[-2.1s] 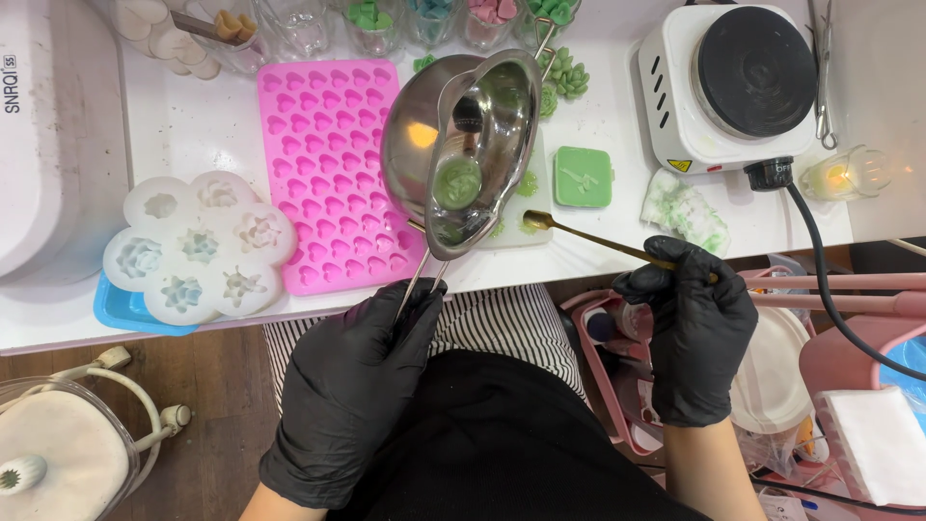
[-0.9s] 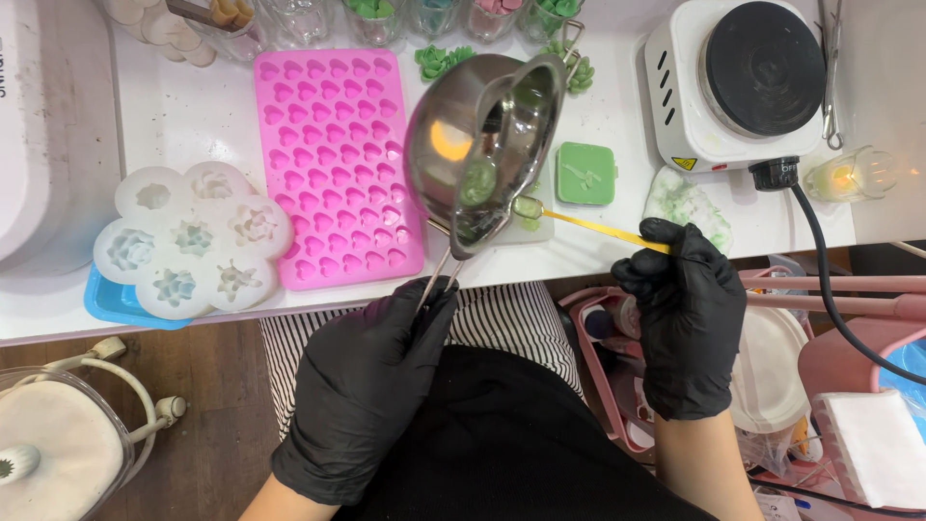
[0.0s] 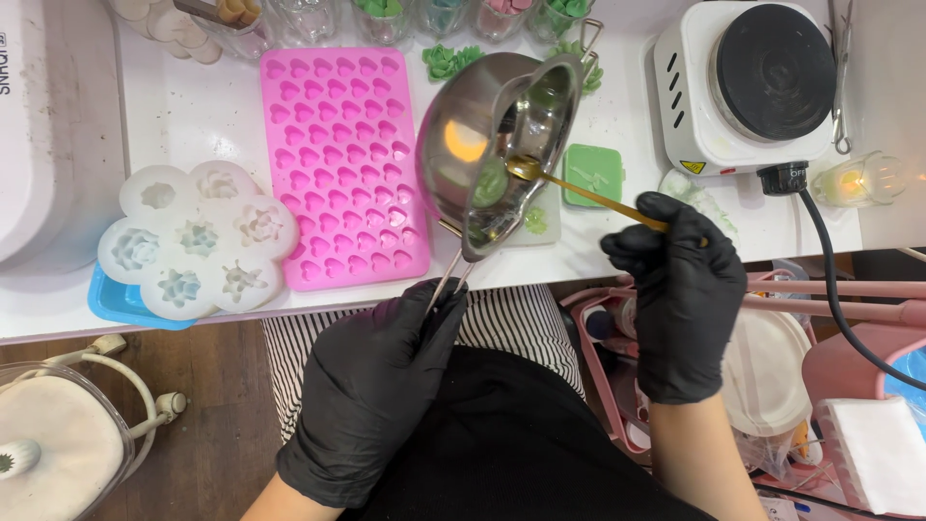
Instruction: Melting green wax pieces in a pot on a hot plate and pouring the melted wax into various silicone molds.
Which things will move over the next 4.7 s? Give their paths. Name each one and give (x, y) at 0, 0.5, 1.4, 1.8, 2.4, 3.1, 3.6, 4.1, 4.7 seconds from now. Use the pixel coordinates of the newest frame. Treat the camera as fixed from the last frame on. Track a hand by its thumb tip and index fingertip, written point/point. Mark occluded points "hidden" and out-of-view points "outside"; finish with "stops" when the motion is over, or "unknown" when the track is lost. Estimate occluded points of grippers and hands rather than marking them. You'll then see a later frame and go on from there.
stainless steel melting pot: (496, 146) (509, 150) (478, 145) (514, 155) (492, 148) (469, 131) (439, 115) (402, 90) (471, 81)
long gold spoon: (602, 201) (585, 218) (627, 231) (603, 207) (607, 226) (620, 246) (626, 256) (632, 216) (596, 138)
left hand: (454, 319)/(454, 286) (459, 325)/(456, 293) (437, 326)/(440, 287) (463, 331)/(460, 300) (454, 321)/(449, 291) (435, 312)/(433, 269) (422, 307)/(419, 269) (403, 292)/(404, 246) (429, 274)/(433, 238)
right hand: (687, 219)/(652, 207) (671, 227)/(635, 218) (718, 245)/(684, 235) (675, 219)/(643, 207) (698, 239)/(663, 227) (690, 270)/(680, 254) (703, 281)/(683, 273) (735, 229)/(696, 225) (693, 156)/(661, 143)

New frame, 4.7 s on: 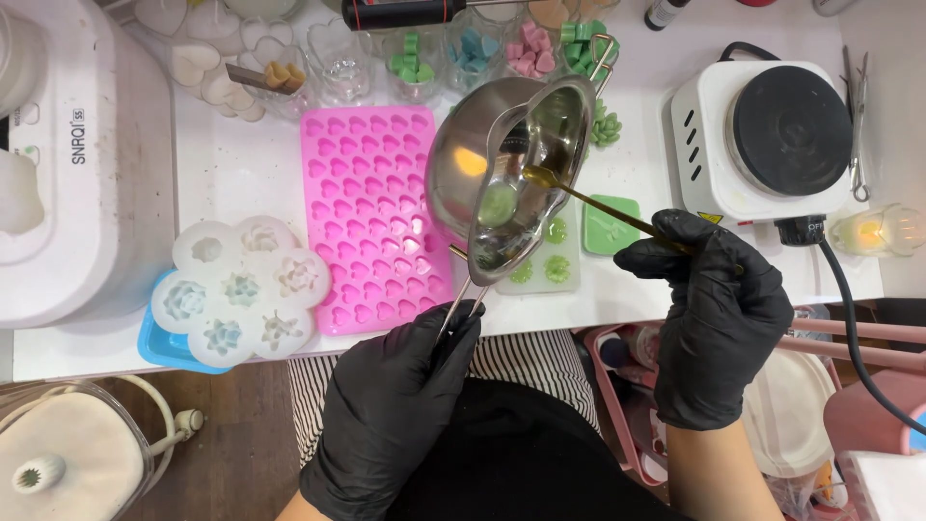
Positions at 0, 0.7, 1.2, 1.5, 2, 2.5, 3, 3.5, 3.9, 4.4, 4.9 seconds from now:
stainless steel melting pot: (509, 171) (452, 152) (288, 138) (297, 141) (297, 143) (302, 144) (303, 138) (310, 133) (328, 136) (337, 136) (335, 130)
long gold spoon: (622, 217) (590, 187) (493, 173) (481, 172) (466, 172) (452, 172) (453, 172) (457, 172) (462, 175) (462, 164) (477, 170)
left hand: (466, 345)/(471, 311) (412, 344)/(420, 305) (307, 339)/(298, 304) (303, 334)/(295, 303) (297, 334)/(296, 294) (299, 337)/(295, 292) (298, 331)/(291, 294) (295, 337)/(291, 290) (301, 335)/(297, 290) (297, 340)/(299, 290) (294, 344)/(300, 286)
right hand: (716, 244)/(684, 225) (653, 218)/(645, 187) (578, 191)/(558, 172) (570, 190)/(548, 171) (533, 180)/(509, 157) (511, 186)/(492, 158) (508, 191)/(492, 158) (511, 190)/(492, 156) (509, 191)/(493, 159) (515, 174)/(489, 156) (535, 173)/(507, 160)

